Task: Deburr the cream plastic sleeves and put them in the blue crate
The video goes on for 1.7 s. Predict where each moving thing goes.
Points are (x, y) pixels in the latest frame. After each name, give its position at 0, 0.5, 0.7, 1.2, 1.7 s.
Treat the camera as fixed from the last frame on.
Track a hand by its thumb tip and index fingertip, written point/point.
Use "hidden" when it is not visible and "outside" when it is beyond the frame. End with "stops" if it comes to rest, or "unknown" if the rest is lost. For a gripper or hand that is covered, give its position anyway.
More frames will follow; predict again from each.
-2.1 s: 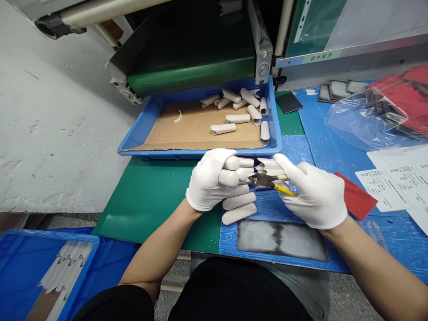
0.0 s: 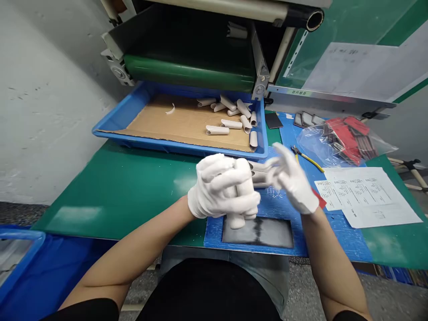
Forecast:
bunch of cream plastic sleeves: (239, 192) (253, 191) (258, 190) (268, 184) (260, 178)

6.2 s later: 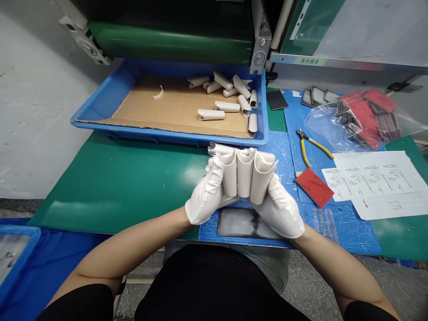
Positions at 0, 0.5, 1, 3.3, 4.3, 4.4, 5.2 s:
red sanding pad: (314, 187) (314, 187) (314, 187) (315, 221) (270, 253) (267, 257) (266, 259)
bunch of cream plastic sleeves: (245, 174) (271, 160) (228, 189) (223, 252) (231, 267) (230, 266) (237, 261)
right hand: (252, 179)/(248, 160) (286, 167)/(269, 142) (211, 222)/(238, 167) (295, 219)/(305, 207) (257, 239)/(255, 251) (258, 238)/(258, 251) (263, 249)/(266, 261)

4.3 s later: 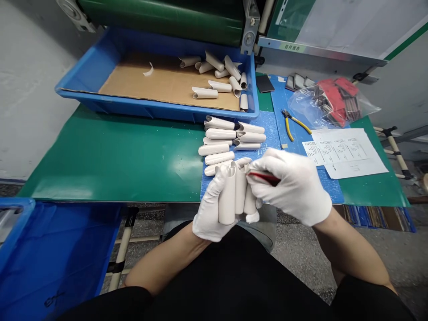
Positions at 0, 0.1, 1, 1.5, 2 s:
red sanding pad: (265, 178) (263, 183) (263, 188) (295, 185) (306, 146)
bunch of cream plastic sleeves: (236, 192) (235, 192) (240, 193) (244, 194) (245, 196)
left hand: (226, 162)/(253, 162) (227, 162)/(254, 164) (231, 164)/(257, 170) (232, 161)/(256, 171) (225, 159)/(261, 171)
right hand: (254, 175)/(254, 183) (256, 175)/(256, 184) (259, 184)/(262, 192) (275, 187)/(274, 194) (289, 148)/(293, 149)

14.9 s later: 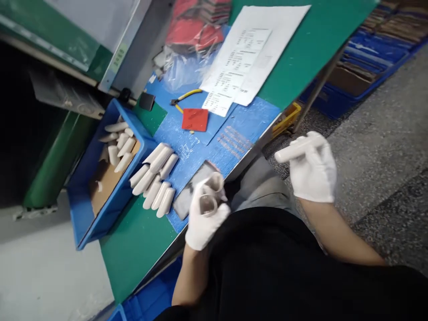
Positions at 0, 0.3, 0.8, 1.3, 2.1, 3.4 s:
yellow-handled cutting pliers: (182, 101) (182, 101) (182, 101) (182, 101) (182, 106) (162, 62)
bunch of cream plastic sleeves: (211, 193) (194, 188) (212, 201) (171, 181) (177, 174) (177, 174)
single cream plastic sleeve: (298, 149) (294, 158) hidden hidden hidden hidden
left hand: (227, 203)/(219, 194) (215, 184)/(202, 177) unknown
right hand: (304, 145)/(306, 135) (302, 144)/(299, 141) (234, 217)/(239, 185) (186, 191)/(159, 175) (184, 117)/(189, 97) (160, 84)/(160, 69)

